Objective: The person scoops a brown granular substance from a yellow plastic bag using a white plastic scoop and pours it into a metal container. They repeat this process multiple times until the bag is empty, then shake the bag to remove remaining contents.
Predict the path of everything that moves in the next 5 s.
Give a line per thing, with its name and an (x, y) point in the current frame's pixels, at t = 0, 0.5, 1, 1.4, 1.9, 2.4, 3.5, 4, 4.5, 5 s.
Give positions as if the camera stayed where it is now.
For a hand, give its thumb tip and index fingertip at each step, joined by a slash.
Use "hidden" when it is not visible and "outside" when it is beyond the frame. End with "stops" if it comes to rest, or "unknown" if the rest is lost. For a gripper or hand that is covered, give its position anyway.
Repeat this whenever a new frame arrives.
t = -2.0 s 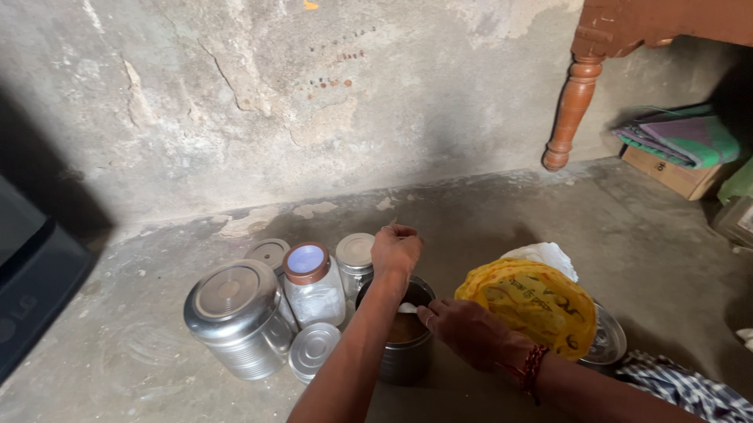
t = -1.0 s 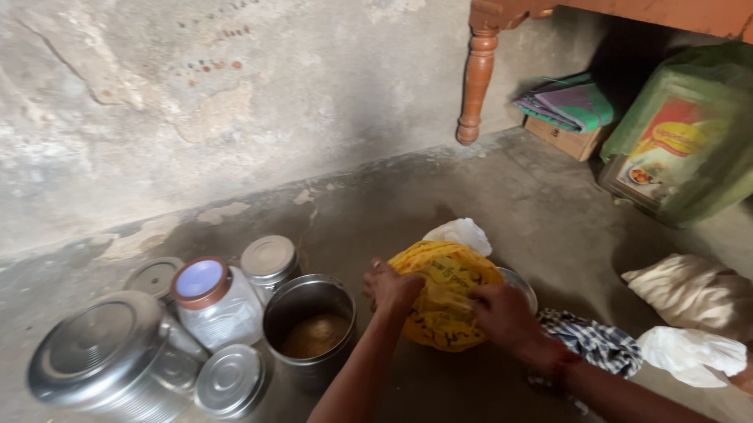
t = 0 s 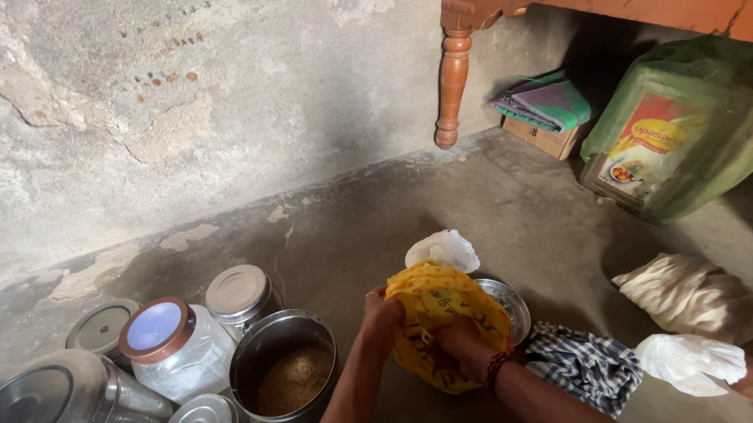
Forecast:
yellow plastic bag: (447, 323) (448, 325) (447, 348) (448, 373) (448, 373) (448, 373) (452, 359) (447, 332) (448, 335) (449, 346)
white plastic scoop: (428, 337) (428, 327) (453, 330) (416, 344) (294, 376) (279, 389) (452, 352) (436, 334) (423, 344) (443, 330)
left hand: (400, 314)/(392, 290) (389, 298)/(357, 274) (390, 301)/(368, 262) (342, 275)/(341, 253) (257, 296)/(262, 277) (273, 301)/(279, 286) (407, 331)/(355, 305) (408, 328)/(389, 330) (405, 304)/(413, 306) (393, 301)/(358, 277)
right hand: (431, 338)/(425, 333) (445, 340)/(437, 327) (476, 341)/(469, 329) (449, 352)/(439, 345) (319, 374)/(309, 369) (314, 399)/(298, 379) (479, 361)/(474, 358) (447, 350)/(449, 347) (435, 354)/(425, 353) (465, 342)/(456, 337)

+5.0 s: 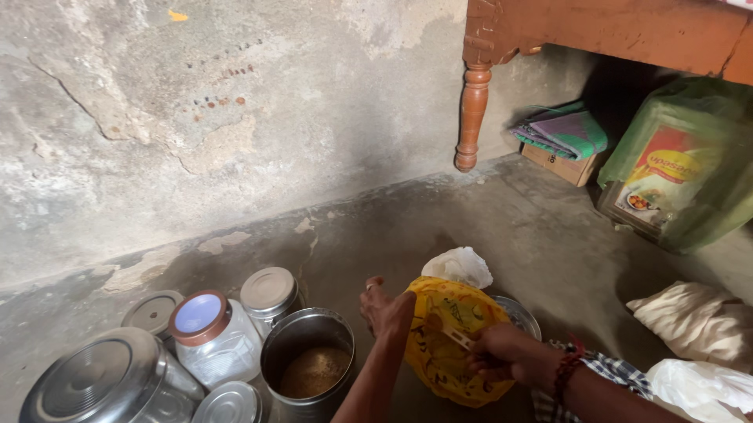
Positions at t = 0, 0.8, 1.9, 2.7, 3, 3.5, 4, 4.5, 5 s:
yellow plastic bag: (456, 338) (446, 369) (446, 369) (452, 332) (449, 324) (445, 320) (446, 316) (433, 319) (432, 314)
white plastic scoop: (454, 336) (324, 353) (453, 340) (447, 331) (447, 326) (449, 311) (440, 324) (438, 311) (506, 327)
left hand: (409, 303)/(378, 282) (305, 273)/(283, 258) (390, 307)/(362, 279) (408, 312)/(403, 313) (406, 299)/(410, 306) (411, 298)/(396, 288) (406, 294)/(408, 283) (407, 303)/(381, 272) (487, 298)/(496, 278)
right hand: (474, 348)/(467, 344) (350, 355)/(344, 356) (480, 357)/(480, 361) (462, 345)/(458, 355) (463, 341)/(455, 351) (460, 324)/(458, 327) (448, 326)/(445, 323) (451, 321)/(454, 320) (524, 331)/(522, 339)

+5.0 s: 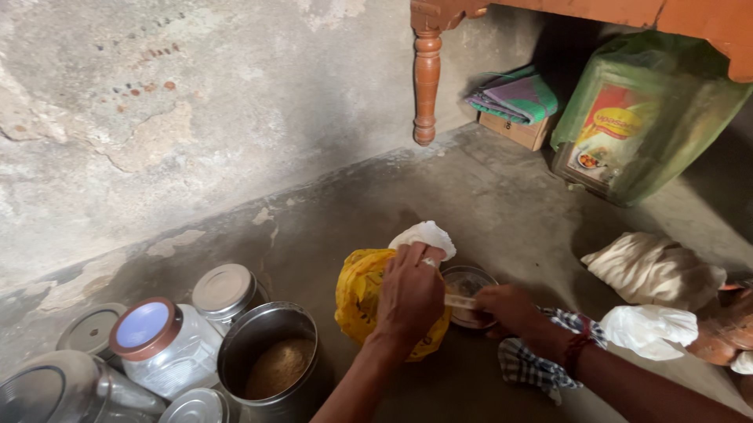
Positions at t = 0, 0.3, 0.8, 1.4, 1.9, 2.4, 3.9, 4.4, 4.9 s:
yellow plastic bag: (374, 300) (374, 300) (374, 300) (387, 304) (372, 304) (309, 301) (280, 222) (295, 254) (306, 273)
white plastic scoop: (459, 302) (491, 297) (470, 301) hidden hidden (425, 372) stops
left hand: (432, 277)/(440, 255) (448, 279)/(456, 263) (455, 295)/(458, 281) (359, 289)/(336, 247) (386, 315)/(348, 237) (321, 265)/(273, 237) (196, 244)/(229, 231) (237, 253)/(182, 244) (220, 232)/(255, 231)
right hand: (476, 304)/(475, 313) (512, 308)/(508, 315) (475, 304)/(475, 319) (411, 307)/(424, 270) (387, 271)/(380, 262) (319, 311)/(343, 254) (336, 231)/(327, 233) (349, 228)/(334, 233) (359, 242)/(344, 250)

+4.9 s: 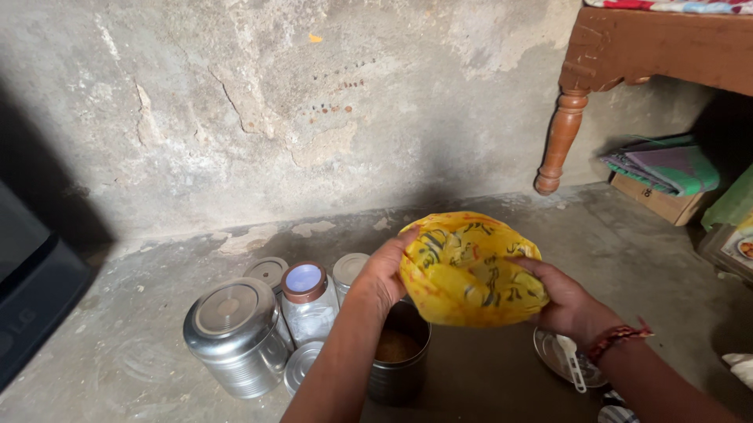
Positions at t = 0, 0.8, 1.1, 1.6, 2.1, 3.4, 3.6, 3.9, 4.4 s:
yellow plastic bag: (473, 269) (479, 297) (479, 312) (476, 307) (471, 319) (427, 294) (418, 292) (373, 286) (345, 292)
left hand: (416, 225)/(435, 231) (423, 243)/(431, 250) (475, 279)/(443, 245) (430, 265)/(443, 262) (464, 281)/(452, 244) (392, 253)/(389, 206) (398, 247)/(386, 196) (361, 247)/(345, 195) (326, 240)/(312, 230)
right hand: (511, 259)/(492, 263) (499, 248)/(484, 264) (489, 249)/(480, 265) (505, 282)/(503, 247) (484, 289)/(481, 248) (455, 252)/(448, 259) (416, 237)/(409, 258) (372, 214)/(350, 244) (351, 262)/(339, 257)

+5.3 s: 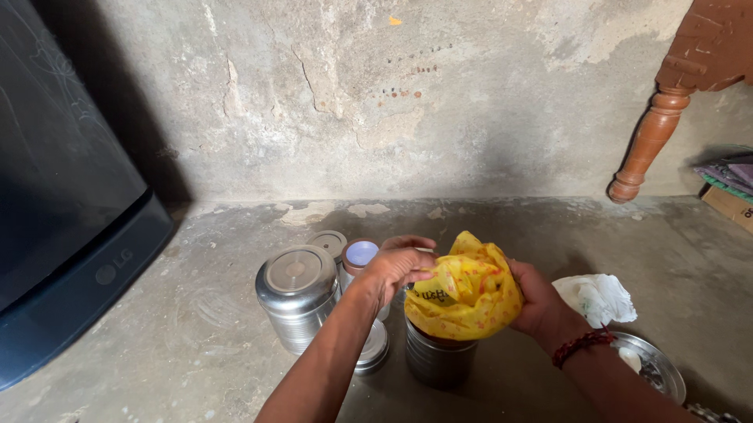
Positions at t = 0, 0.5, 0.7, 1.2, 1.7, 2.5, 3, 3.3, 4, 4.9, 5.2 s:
left hand: (435, 262)/(434, 246) (455, 266)/(462, 247) (437, 280)/(442, 244) (432, 301)/(436, 291) (447, 304)/(448, 285) (424, 243)/(419, 247) (424, 237)/(421, 238) (465, 246)/(437, 214) (463, 250)/(455, 253) (456, 284)/(456, 243) (445, 272)/(449, 244)
right hand: (496, 260)/(476, 258) (507, 277)/(487, 275) (509, 272)/(487, 277) (507, 269)/(487, 272) (507, 275)/(488, 275) (503, 275)/(485, 278) (510, 269)/(489, 274) (507, 267)/(485, 271) (494, 298)/(490, 278) (504, 305)/(504, 300) (508, 301)/(507, 298)

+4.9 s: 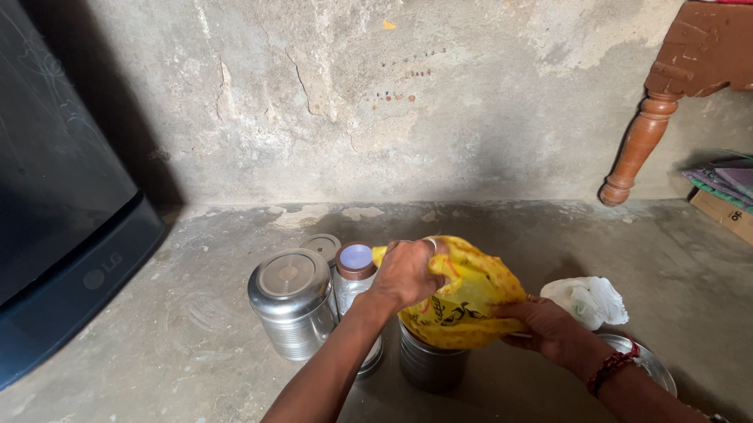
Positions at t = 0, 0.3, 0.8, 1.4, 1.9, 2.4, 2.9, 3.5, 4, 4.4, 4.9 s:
yellow plastic bag: (461, 294) (461, 292) (462, 285) (451, 264) (477, 218) (481, 226) (495, 232) (509, 240) (505, 241) (520, 248) (524, 256)
left hand: (449, 289)/(448, 248) (437, 276)/(441, 248) (435, 265)/(426, 236) (407, 233)/(397, 228) (497, 273)/(482, 210) (443, 217)/(449, 210) (451, 199)/(462, 199) (436, 231)/(434, 224) (446, 217)/(443, 220) (430, 228)/(436, 220) (438, 229)/(440, 223)
right hand: (497, 309)/(497, 304) (501, 305)/(500, 302) (505, 269)/(496, 267) (492, 243)/(478, 241) (522, 200)/(508, 205) (549, 246)/(558, 240) (541, 251)/(532, 251) (570, 264)/(565, 251) (581, 247)/(570, 241) (604, 253)/(603, 242) (594, 257)/(595, 244)

